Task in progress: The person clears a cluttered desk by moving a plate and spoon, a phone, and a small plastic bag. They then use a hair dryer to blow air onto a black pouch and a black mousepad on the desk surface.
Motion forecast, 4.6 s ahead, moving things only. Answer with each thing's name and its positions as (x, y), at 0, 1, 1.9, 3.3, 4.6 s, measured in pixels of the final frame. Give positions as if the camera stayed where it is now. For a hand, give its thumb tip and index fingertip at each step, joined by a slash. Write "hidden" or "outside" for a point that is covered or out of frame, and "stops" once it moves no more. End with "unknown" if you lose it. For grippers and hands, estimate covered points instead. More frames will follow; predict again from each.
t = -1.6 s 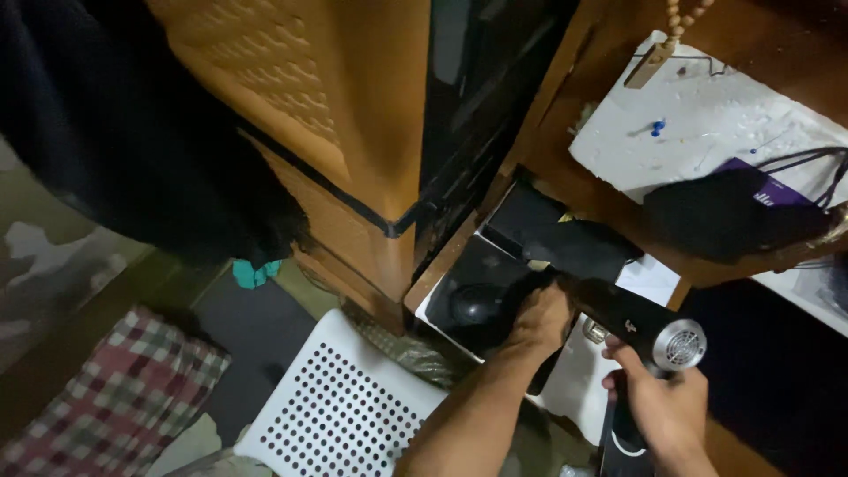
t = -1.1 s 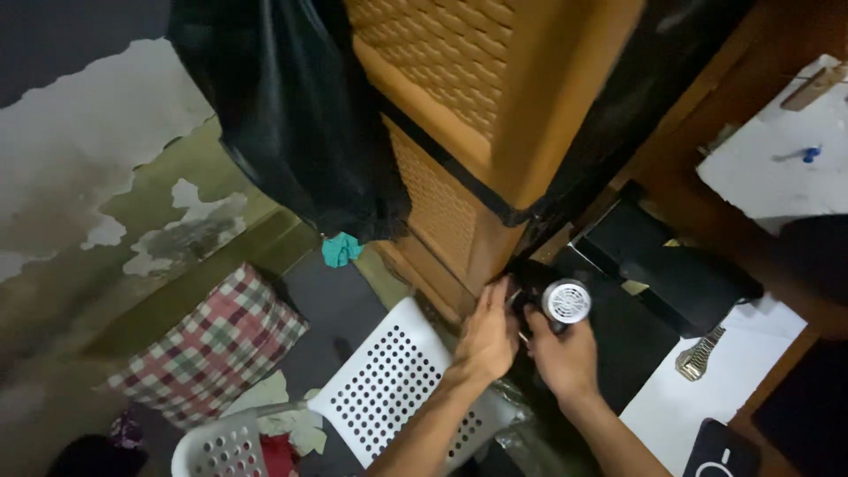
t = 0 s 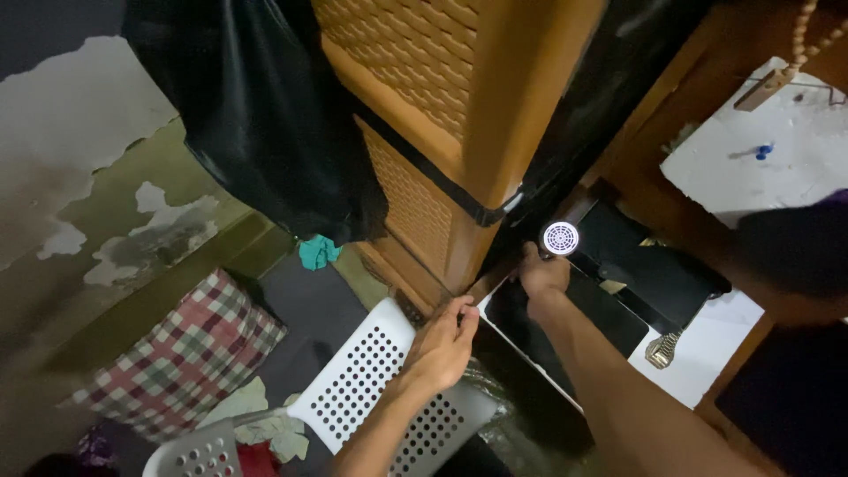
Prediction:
black and silver hair dryer: (555, 241) (525, 281) (530, 277) (545, 278) (552, 352)
left hand: (472, 309)/(467, 299) (467, 294)/(466, 293) (512, 312)/(486, 298) (486, 330)/(461, 313) (489, 359)/(481, 333)
right hand: (528, 247)/(534, 252) (499, 283)/(500, 290) (506, 285)/(510, 295) (517, 285)/(520, 298) (537, 375)/(545, 372)

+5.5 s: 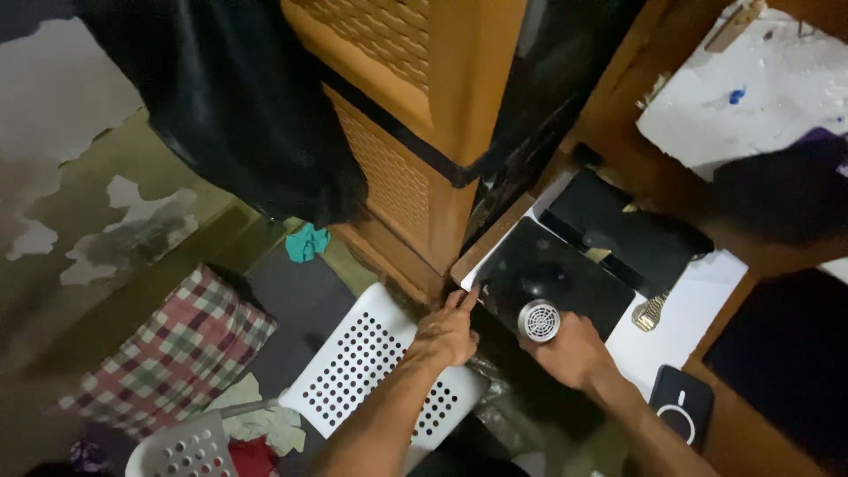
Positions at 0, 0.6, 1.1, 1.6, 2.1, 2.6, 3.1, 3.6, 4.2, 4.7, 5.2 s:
black and silver hair dryer: (531, 317) (591, 360) (566, 345) (576, 357) (602, 361) (547, 337) (556, 348) (618, 377) (609, 364) (608, 338) (595, 352)
right hand: (526, 343)/(539, 337) (602, 400)/(609, 391) (588, 386)/(583, 377) (580, 392)/(587, 389) (598, 393)/(607, 392) (563, 373)/(560, 375) (569, 384)/(571, 373) (631, 417)/(632, 407) (605, 401)/(609, 394) (583, 348)/(588, 354) (571, 365)/(570, 369)

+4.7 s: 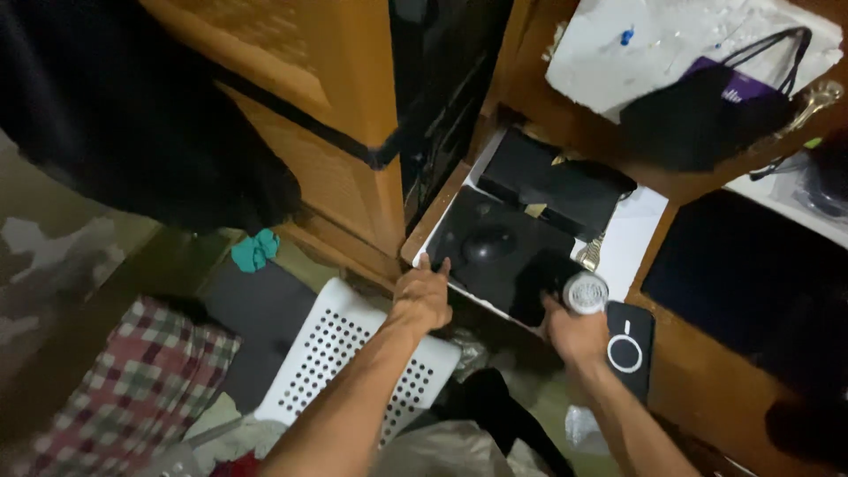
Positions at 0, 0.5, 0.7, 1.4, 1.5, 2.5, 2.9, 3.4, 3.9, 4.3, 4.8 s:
black and silver hair dryer: (570, 285) (559, 301) (576, 263) (583, 260) (580, 266) (538, 295) (550, 252) (573, 298) (552, 281) (530, 256) (517, 297)
black computer mouse: (489, 245) (489, 245) (489, 245) (489, 245) (489, 245) (489, 245) (489, 245) (489, 245) (486, 246) (450, 251) (443, 257)
left hand: (445, 311)/(444, 257) (445, 309)/(445, 256) (442, 310)/(447, 257) (441, 310)/(448, 258) (439, 306)/(448, 257) (444, 302)/(445, 254) (436, 307)/(446, 257) (483, 274)/(461, 231) (477, 271)/(492, 236) (465, 283)/(446, 233) (452, 281)/(429, 247)
right hand: (547, 299)/(554, 304) (537, 317)/(538, 321) (553, 279)/(558, 285) (556, 279)/(557, 284) (557, 285)/(558, 290) (521, 317)/(524, 329) (527, 268)/(530, 274) (555, 320)/(558, 325) (529, 304)/(534, 317) (509, 276)/(515, 286) (513, 328)/(516, 339)

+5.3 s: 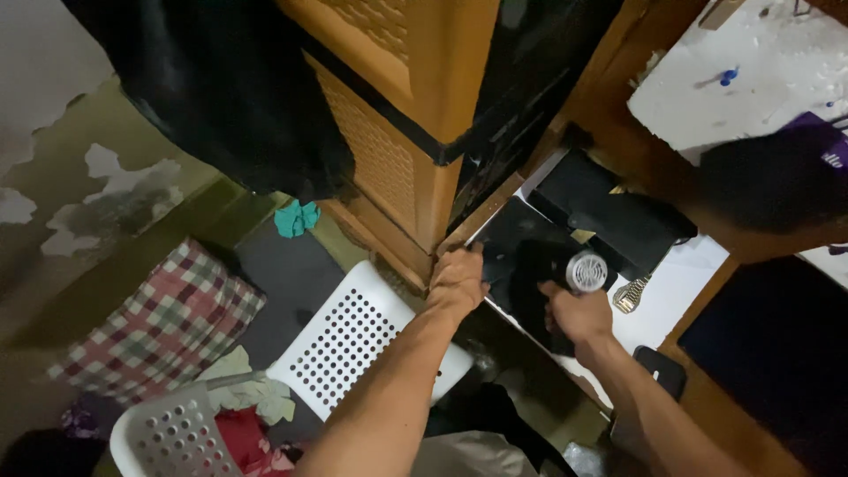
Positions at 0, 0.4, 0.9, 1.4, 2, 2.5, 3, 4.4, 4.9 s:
black and silver hair dryer: (566, 268) (548, 282) (533, 284) (548, 236) (540, 267) (543, 249) (562, 299) (633, 364) (632, 304)
black computer mouse: (492, 260) (485, 258) (480, 250) (479, 261) (473, 254) (466, 262) (495, 251) (536, 269) hidden
left hand: (484, 286)/(474, 254) (484, 284)/(467, 251) (486, 275)/(460, 243) (483, 285)/(458, 241) (486, 276)/(454, 258) (479, 282)/(450, 270) (507, 271)/(475, 242) (567, 294)/(568, 282) (548, 295)/(543, 273)
right hand: (543, 287)/(546, 296) (530, 302)/(537, 313) (523, 311)/(523, 318) (521, 254)/(527, 275) (517, 285)/(521, 303) (523, 269)/(527, 283) (550, 323)/(553, 332) (615, 392)/(618, 395) (602, 313)/(604, 330)

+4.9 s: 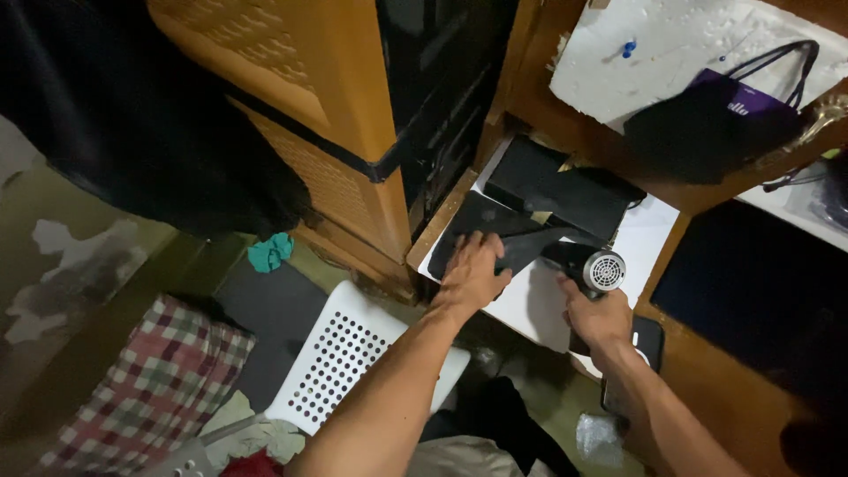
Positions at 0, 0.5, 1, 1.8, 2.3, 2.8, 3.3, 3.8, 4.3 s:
black and silver hair dryer: (587, 266) (592, 262) (574, 272) (587, 292) (608, 266) (532, 229) (547, 238) (603, 266) (562, 249)
black mousepad: (493, 236) (497, 234) (480, 236) (497, 235) (498, 242) (465, 234) (447, 247) (470, 251) (454, 256)
left hand: (507, 273)/(499, 252) (491, 258)/(488, 238) (510, 291)/(516, 244) (511, 266)/(489, 221) (509, 279)/(495, 223) (489, 261)/(448, 222) (480, 251)/(446, 244) (486, 224)/(492, 239) (477, 246)/(446, 246)
right hand: (560, 280)/(567, 296) (571, 293)/(572, 285) (569, 306)/(566, 300) (593, 328)/(591, 308) (603, 297)/(623, 289) (531, 256)/(546, 235) (559, 268)/(573, 243) (622, 301)/(627, 276) (578, 280)/(586, 255)

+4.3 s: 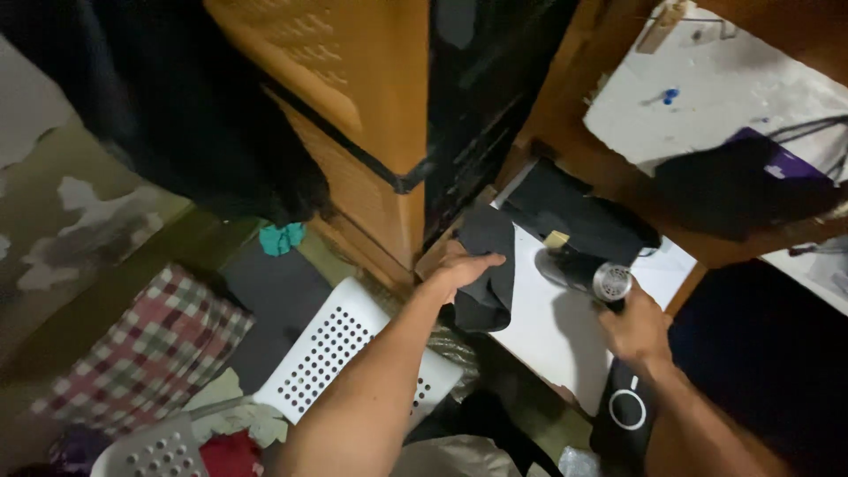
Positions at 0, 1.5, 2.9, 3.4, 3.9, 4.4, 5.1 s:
black and silver hair dryer: (587, 274) (577, 271) (524, 253) (603, 303) (595, 307) (518, 276) (613, 330)
black mousepad: (484, 268) (471, 291) (458, 299) (466, 296) (458, 301) (450, 305) (463, 302)
left hand: (503, 260)/(468, 256) (491, 286)/(457, 273) (475, 299)/(442, 285) (484, 296)/(456, 280) (475, 297)/(460, 285) (467, 307)/(445, 296) (481, 302)/(457, 289)
right hand: (600, 308)/(611, 284) (590, 304)/(601, 290) (528, 287)/(539, 271) (610, 338)/(629, 333) (611, 351)/(625, 355) (527, 309)/(535, 292) (626, 368)/(644, 366)

